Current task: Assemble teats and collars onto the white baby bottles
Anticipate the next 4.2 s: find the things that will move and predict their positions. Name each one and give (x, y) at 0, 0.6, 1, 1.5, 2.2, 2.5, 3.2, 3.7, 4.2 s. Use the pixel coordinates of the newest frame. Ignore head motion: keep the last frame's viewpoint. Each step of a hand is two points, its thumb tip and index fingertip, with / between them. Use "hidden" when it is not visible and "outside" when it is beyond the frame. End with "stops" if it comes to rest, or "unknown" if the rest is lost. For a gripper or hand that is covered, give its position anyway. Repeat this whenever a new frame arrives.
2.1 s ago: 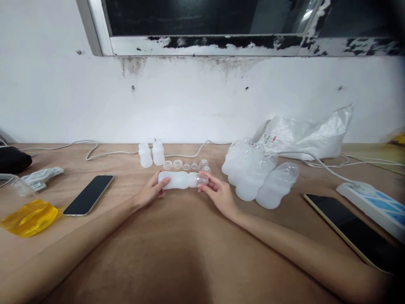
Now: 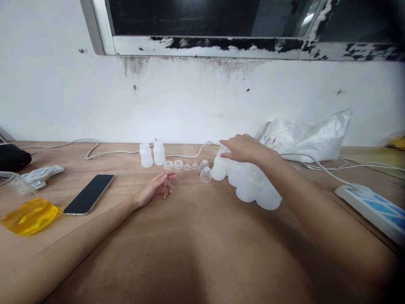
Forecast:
translucent screw collar: (178, 165) (178, 165) (178, 165) (178, 165) (178, 165) (179, 164) (178, 189) (175, 177) (182, 187)
clear silicone teat: (187, 167) (187, 167) (187, 167) (187, 167) (187, 167) (186, 166) (186, 182) (188, 184) (187, 185)
left hand: (167, 175)/(176, 174) (176, 218)/(185, 189) (173, 223)/(184, 196) (173, 223)/(184, 196) (175, 188)/(180, 176) (178, 168)/(182, 160) (180, 194)/(180, 188) (175, 183)/(178, 171) (183, 194)/(183, 182)
right hand: (223, 154)/(222, 148) (191, 207)/(184, 182) (191, 217)/(184, 194) unknown

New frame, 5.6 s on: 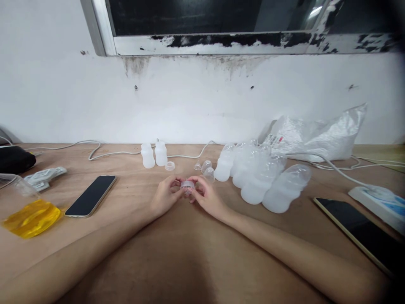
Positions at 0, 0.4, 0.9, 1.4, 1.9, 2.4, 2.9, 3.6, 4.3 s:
clear silicone teat: (187, 192) (188, 191) (188, 193) (187, 190) (187, 180) (186, 182) (187, 178) (188, 186) (186, 186)

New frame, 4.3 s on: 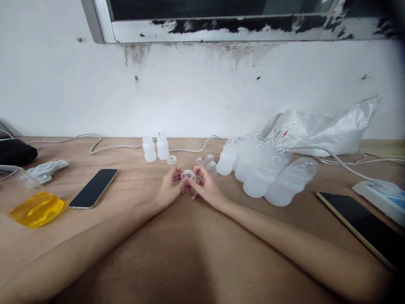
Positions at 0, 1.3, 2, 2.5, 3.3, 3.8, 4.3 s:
white baby bottle body: (163, 149) (163, 149) (163, 149) (163, 150) (175, 173) (176, 173) (180, 172)
translucent screw collar: (188, 176) (188, 177) (186, 177) (186, 179) (203, 172) stops
clear silicone teat: (188, 180) (188, 171) (182, 178) (182, 179) (207, 173) stops
left hand: (189, 178)/(185, 175) (184, 179)/(183, 177) (158, 148)/(149, 137) (168, 150)/(165, 140) (180, 176)/(177, 160) (181, 183)/(175, 164) (181, 181)/(180, 166)
right hand: (188, 179)/(194, 176) (189, 183)/(188, 172) (188, 185)/(188, 172) (187, 187)/(187, 174) (203, 181)/(204, 167) (204, 177)/(204, 163) (201, 179)/(201, 166)

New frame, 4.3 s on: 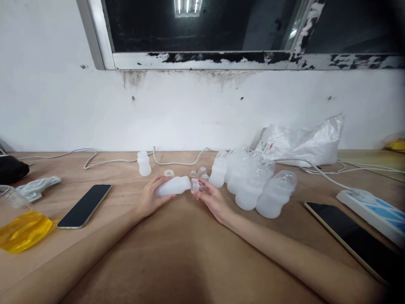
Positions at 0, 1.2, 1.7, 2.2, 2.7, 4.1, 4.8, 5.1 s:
white baby bottle body: (173, 186) (174, 186) (175, 189) (175, 189) (175, 192) (177, 192) (176, 193) (168, 183)
translucent screw collar: (194, 185) (192, 188) (194, 187) (193, 189) (193, 189) (194, 189) (192, 192) (182, 175)
clear silicone teat: (199, 186) (199, 188) (201, 188) (200, 189) (200, 190) (201, 189) (200, 192) (189, 172)
left hand: (174, 195)/(173, 180) (172, 194)/(170, 174) (172, 198)/(168, 174) (172, 199)/(168, 172) (170, 198)/(172, 183) (173, 203)/(175, 187) (171, 201)/(172, 190) (168, 192)/(163, 181)
right hand: (193, 192)/(193, 179) (192, 194)/(191, 182) (193, 194)/(192, 182) (192, 195)/(191, 183) (192, 196)/(192, 183) (193, 194)/(194, 183) (190, 198)/(192, 187) (200, 189)/(202, 171)

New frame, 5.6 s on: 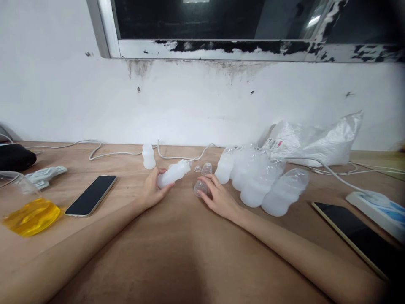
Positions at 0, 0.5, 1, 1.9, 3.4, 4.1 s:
white baby bottle body: (171, 176) (168, 173) (171, 181) (175, 188) (233, 179) (232, 179)
translucent screw collar: (184, 166) (181, 163) (187, 175) (193, 187) hidden hidden
clear silicone teat: (190, 163) (187, 160) (194, 173) (200, 186) hidden hidden
clear dome cap: (201, 187) (207, 171) (204, 173) (202, 187) (243, 160) (241, 160)
left hand: (172, 183)/(166, 173) (166, 174)/(166, 174) (170, 179)/(171, 180) (175, 188)/(175, 186) (179, 187)/(175, 186) (182, 204)/(187, 188)
right hand: (202, 190)/(198, 179) (212, 176)/(211, 168) (209, 178)/(207, 170) (199, 193)/(195, 180) (235, 164)/(242, 158) (194, 206)/(190, 177)

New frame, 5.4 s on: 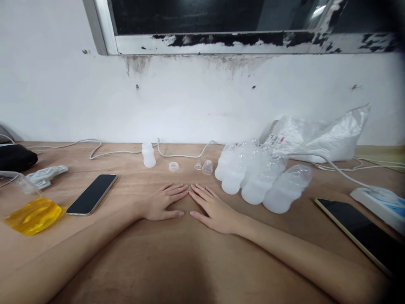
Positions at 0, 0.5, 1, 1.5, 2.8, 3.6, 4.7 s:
translucent screw collar: (173, 166) (173, 166) (174, 168) (175, 171) (182, 177) (185, 182) (183, 186)
clear silicone teat: (198, 165) (198, 165) (193, 170) (188, 174) (188, 181) (187, 183) (183, 192)

